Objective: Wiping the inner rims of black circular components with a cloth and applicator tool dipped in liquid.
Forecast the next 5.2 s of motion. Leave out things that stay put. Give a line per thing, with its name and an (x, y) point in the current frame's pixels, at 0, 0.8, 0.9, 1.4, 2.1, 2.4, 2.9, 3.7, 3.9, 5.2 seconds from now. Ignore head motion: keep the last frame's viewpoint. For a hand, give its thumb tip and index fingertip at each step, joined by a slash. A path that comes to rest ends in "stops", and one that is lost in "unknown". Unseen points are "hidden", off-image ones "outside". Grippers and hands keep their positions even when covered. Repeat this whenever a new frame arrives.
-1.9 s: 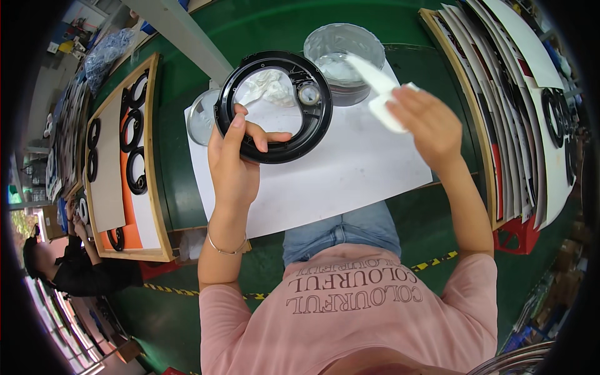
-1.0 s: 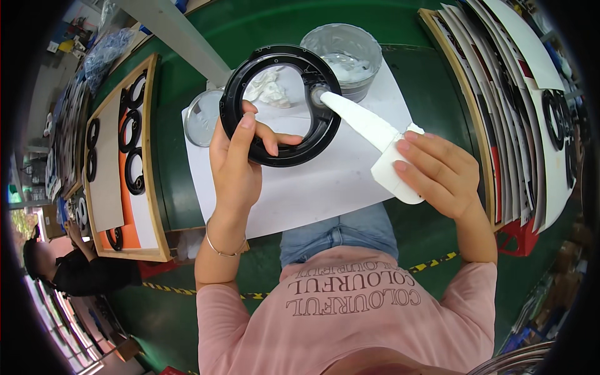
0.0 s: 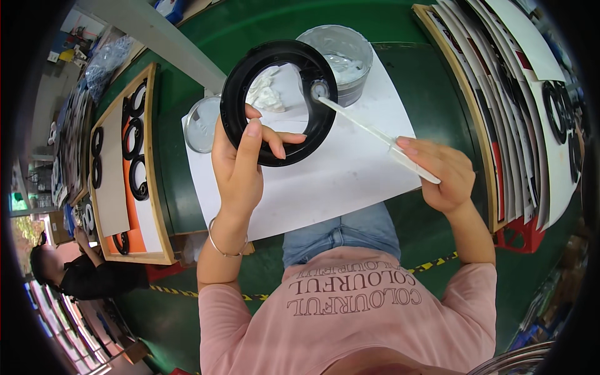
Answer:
black plastic ring component: (278, 103) (308, 78) (326, 77) (514, 28) (520, 23) (526, 27) stops
black plastic ring component: (140, 177) (140, 177) (140, 177) (140, 177) (140, 177) (140, 177) (140, 177) (134, 188) (123, 194) (269, 173)
white plastic applicator spatula: (386, 143) (434, 98) (434, 72) (357, 16) (360, 20) (380, 22) (414, 27) (378, 25) (378, 42) (344, 71)
left hand: (252, 122)/(260, 111) (248, 100)/(261, 87) (261, 89)/(280, 74) (508, 9)/(503, 14) unknown
right hand: (413, 164)/(410, 155) (444, 115)/(439, 107) (449, 98)/(445, 87) (391, 68)/(386, 57) (397, 72)/(394, 62) (411, 67)/(411, 64) (430, 45)/(428, 35) (385, 10)/outside (390, 28)/(374, 6) (368, 67)/(351, 59)

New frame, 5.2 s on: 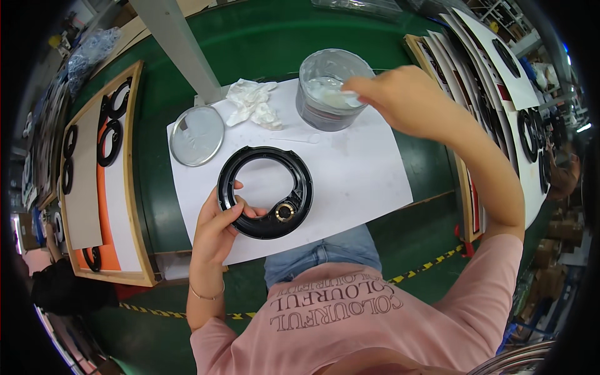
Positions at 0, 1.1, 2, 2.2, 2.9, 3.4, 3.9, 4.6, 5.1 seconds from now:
black plastic ring component: (265, 192) (265, 193) (265, 203) (261, 202) (261, 197) (262, 198) (263, 198) (265, 199) (258, 202)
white plastic applicator spatula: (351, 96) (356, 62) (412, 105) (403, 107) (384, 147) (381, 138) (390, 108) (413, 99) (386, 85)
left hand: (238, 204)/(240, 183) (240, 206)/(240, 188) (241, 217)/(241, 198) stops
right hand: (374, 95)/(358, 85) (366, 57)/(347, 42) (433, 115)/(430, 100) (423, 112)/(418, 100) (405, 172)/(396, 178) (406, 168)/(396, 166) (413, 119)/(413, 105) (437, 103)/(436, 90) (406, 70)/(403, 51)

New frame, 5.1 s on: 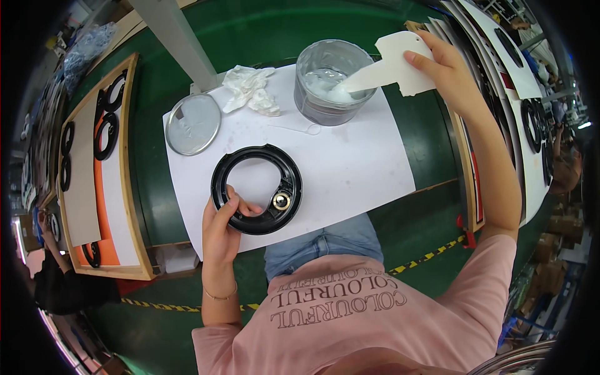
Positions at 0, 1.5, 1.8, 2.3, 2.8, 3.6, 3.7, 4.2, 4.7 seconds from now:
black plastic ring component: (256, 189) (290, 105) (276, 104) (245, 117) (259, 115) (274, 117) (274, 116) (267, 112) (264, 111)
white plastic applicator spatula: (388, 68) (399, 146) (408, 78) (436, 105) (437, 118) (400, 159) (394, 158) (386, 154) (378, 130)
left hand: (233, 198)/(236, 194) (253, 98)/(266, 92) (245, 104)/(250, 87) (212, 126)/(218, 121) (234, 129)/(231, 124) (252, 124)/(249, 116) (252, 125)/(249, 116) (253, 125)/(246, 117) (256, 130)/(246, 125)
right hand: (408, 53)/(405, 34) (432, 165)/(437, 169) (446, 96)/(437, 87) (451, 126)/(447, 113) (457, 137)/(453, 123) (424, 185)/(431, 171) (422, 182)/(428, 168) (418, 178)/(418, 165) (410, 137)/(398, 121)

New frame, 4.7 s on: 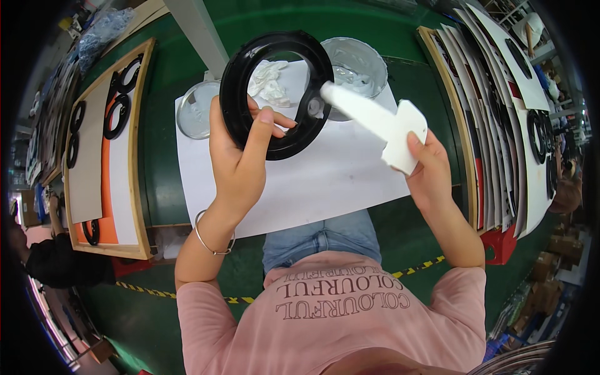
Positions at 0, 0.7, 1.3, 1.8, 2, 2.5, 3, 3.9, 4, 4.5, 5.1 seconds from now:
black plastic ring component: (277, 95) (270, 92) (276, 93) (278, 90) (270, 91) (263, 95) (259, 99) (280, 93) (280, 93) (278, 91) (286, 90)
white plastic applicator spatula: (384, 126) (446, 112) (396, 132) (388, 129) (417, 96) (409, 138) (402, 145) (400, 137) (398, 141) (405, 132) (401, 134)
left hand: (267, 112)/(258, 107) (253, 104)/(247, 99) (263, 108)/(252, 102) (265, 111)/(254, 101) (252, 107)/(245, 98) (240, 107)/(236, 100) (237, 113)/(233, 106) (263, 110)/(255, 102) (263, 111)/(254, 102) (270, 116)/(258, 106) (280, 116)/(268, 106)
right hand: (415, 134)/(405, 119) (467, 141)/(465, 127) (433, 148)/(427, 136) (418, 137)/(413, 119) (440, 114)/(434, 100) (434, 160)/(427, 151) (422, 153)/(415, 144) (437, 157)/(433, 146) (432, 159)/(428, 148) (429, 154)/(432, 139) (428, 153)/(434, 138)

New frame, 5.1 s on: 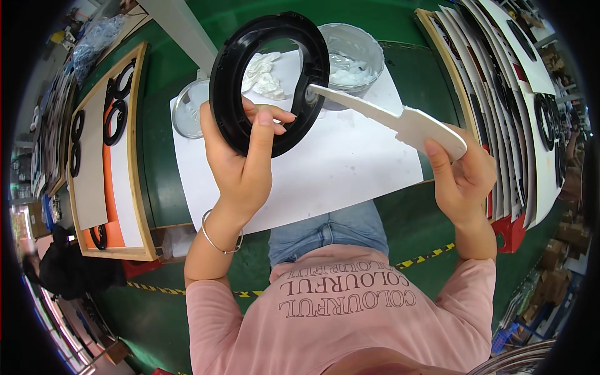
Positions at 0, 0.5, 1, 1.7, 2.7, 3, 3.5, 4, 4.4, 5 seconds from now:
black plastic ring component: (269, 84) (271, 85) (269, 83) (261, 85) (261, 87) (256, 94) (261, 97) (274, 90) (272, 88) (281, 87)
white plastic applicator spatula: (398, 123) (386, 135) (391, 123) (388, 98) (427, 99) (424, 84) (423, 72) (444, 74) (428, 73) (422, 82)
left hand: (265, 112)/(252, 103) (266, 111)/(253, 102) (266, 110)/(252, 103) (244, 100)/(237, 94) (240, 106)/(234, 96) (232, 110)/(228, 102) (222, 108)/(231, 98) (235, 99)/(241, 90) (249, 100)/(244, 92) (245, 90)/(248, 84)
right hand: (429, 142)/(435, 125) (434, 152)/(421, 141) (428, 143)/(424, 131) (414, 113)/(398, 105) (455, 121)/(457, 103) (450, 94)/(453, 70) (450, 83)/(455, 63) (474, 88)/(478, 71) (451, 76)/(453, 53) (459, 96)/(463, 74)

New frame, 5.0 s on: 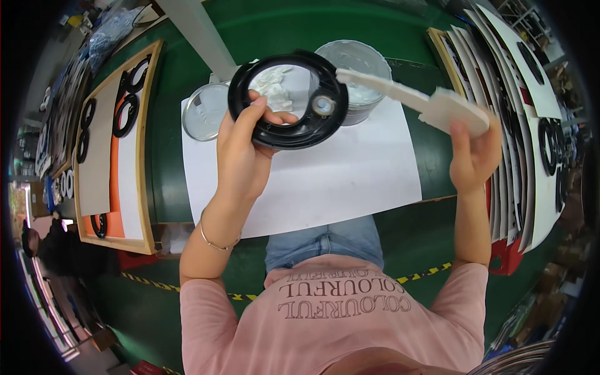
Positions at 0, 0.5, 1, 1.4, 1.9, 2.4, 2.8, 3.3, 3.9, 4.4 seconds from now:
black plastic ring component: (288, 100) (302, 103) (293, 104) (272, 110) (258, 116) (265, 114) (272, 117) (278, 115) (275, 112) (268, 112)
white plastic applicator spatula: (424, 103) (410, 138) (435, 95) (414, 87) (394, 105) (451, 112) (438, 119) (396, 155) (385, 157) (405, 117)
left hand: (253, 101)/(256, 95) (264, 95)/(273, 96) (260, 102)/(265, 95) (238, 114)/(243, 104) (225, 123)/(230, 113) (233, 122)/(237, 112) (245, 123)/(244, 112) (262, 129)/(256, 117) (271, 137)/(259, 127) (256, 130)/(247, 121)
right hand: (459, 119)/(465, 97) (448, 156)/(444, 147) (467, 119)/(472, 102) (438, 95)/(438, 80) (414, 127)/(406, 121) (472, 127)/(471, 114) (463, 137)/(464, 121) (430, 169)/(425, 159) (410, 173)/(412, 157) (429, 128)/(421, 114)

